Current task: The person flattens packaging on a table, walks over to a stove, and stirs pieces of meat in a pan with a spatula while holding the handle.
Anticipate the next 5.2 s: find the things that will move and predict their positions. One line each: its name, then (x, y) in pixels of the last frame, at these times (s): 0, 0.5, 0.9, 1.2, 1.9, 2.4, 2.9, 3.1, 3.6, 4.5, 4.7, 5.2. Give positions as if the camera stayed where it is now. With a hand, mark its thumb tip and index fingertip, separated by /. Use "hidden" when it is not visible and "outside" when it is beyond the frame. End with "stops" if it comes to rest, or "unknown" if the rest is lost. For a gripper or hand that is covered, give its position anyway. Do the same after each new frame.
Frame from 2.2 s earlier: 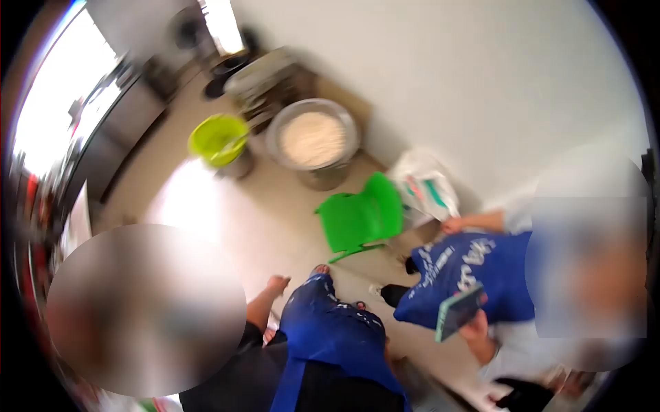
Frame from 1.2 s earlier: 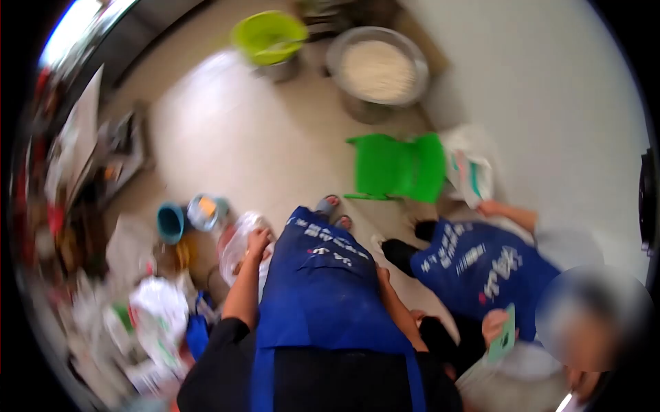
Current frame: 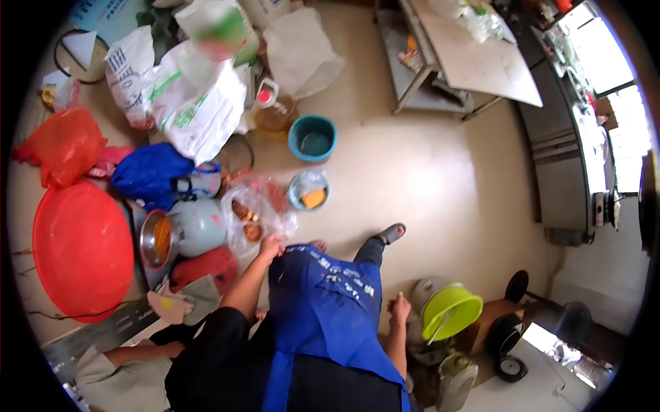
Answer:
left hand: (281, 240)/(284, 238) (352, 210)/(350, 214) (367, 190)/(369, 188) (390, 125)/(387, 130) (451, 82)/(436, 80) (463, 97)/(437, 78) (463, 96)/(439, 76) (466, 94)/(444, 75) stops
right hand: (401, 291)/(391, 300) (451, 246)/(446, 255) (484, 183)/(478, 191) (500, 159)/(497, 165) (542, 88)/(545, 89) (539, 87)/(539, 88) stops

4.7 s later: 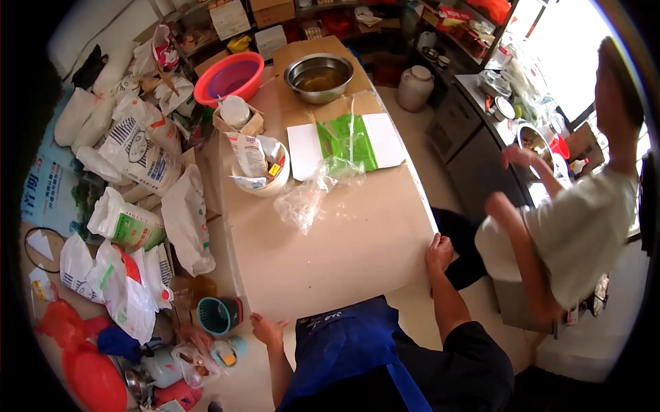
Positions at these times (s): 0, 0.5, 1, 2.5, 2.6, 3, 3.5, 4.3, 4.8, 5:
right hand: (439, 234)/(442, 239) (438, 235)/(441, 241) (446, 222)/(447, 226) (305, 92)/(301, 94) (306, 93)/(303, 95) (314, 97)/(311, 100) (312, 138)/(316, 126) (316, 142)/(314, 133) (321, 138)/(313, 134) (322, 138)/(313, 135)

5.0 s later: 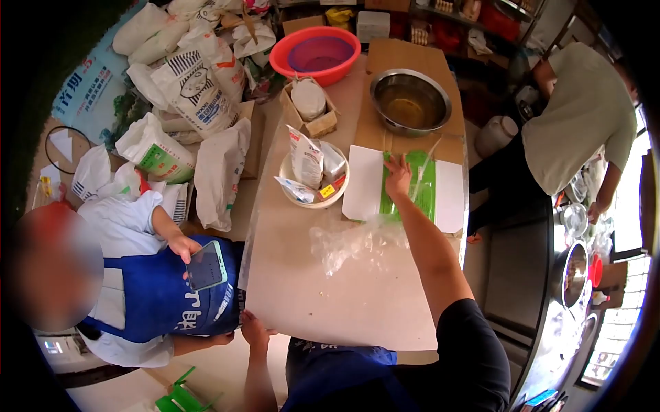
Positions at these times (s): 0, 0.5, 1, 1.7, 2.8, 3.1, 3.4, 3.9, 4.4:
left hand: (276, 333)/(243, 309) (276, 333)/(243, 310) (276, 332)/(244, 309) (278, 332)/(245, 308) (277, 331)/(245, 309) (276, 331)/(246, 310) (260, 318)/(247, 309) (274, 327)/(245, 307) (279, 333)/(246, 309)
right hand: (392, 169)/(384, 160) (392, 179)/(383, 170) (390, 191)/(382, 182) (387, 206)/(379, 197) (385, 212)/(376, 203) stops

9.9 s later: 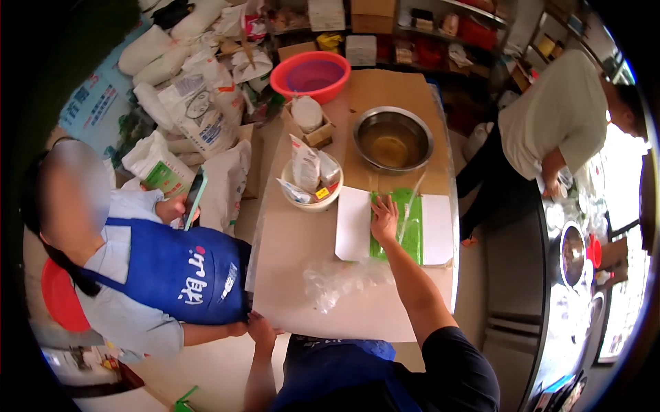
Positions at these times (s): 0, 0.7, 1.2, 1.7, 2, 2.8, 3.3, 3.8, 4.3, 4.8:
left hand: (282, 332)/(250, 310) (266, 320)/(251, 311) (282, 330)/(251, 311) (281, 327)/(255, 314) (281, 324)/(256, 313) (285, 334)/(256, 315) stops

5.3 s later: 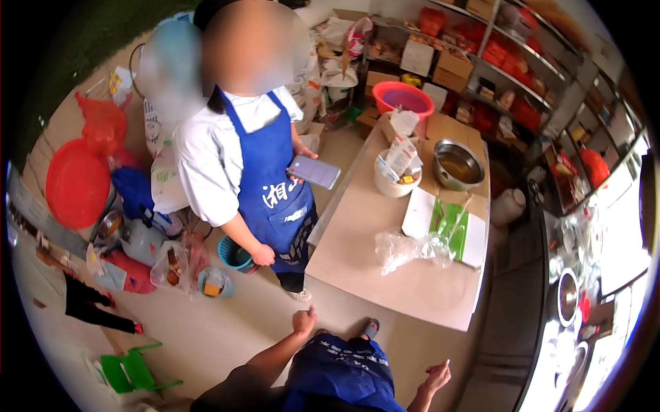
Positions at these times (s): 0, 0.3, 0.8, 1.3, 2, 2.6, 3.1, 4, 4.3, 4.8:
left hand: (315, 306)/(315, 319) (340, 354)/(340, 347) (373, 376)/(366, 367) (417, 375)/(411, 367) (498, 367)/(494, 365) (448, 376)/(442, 375) (477, 332)/(473, 335) unknown
right hand: (450, 359)/(437, 370) (451, 376)/(436, 383) outside outside unknown

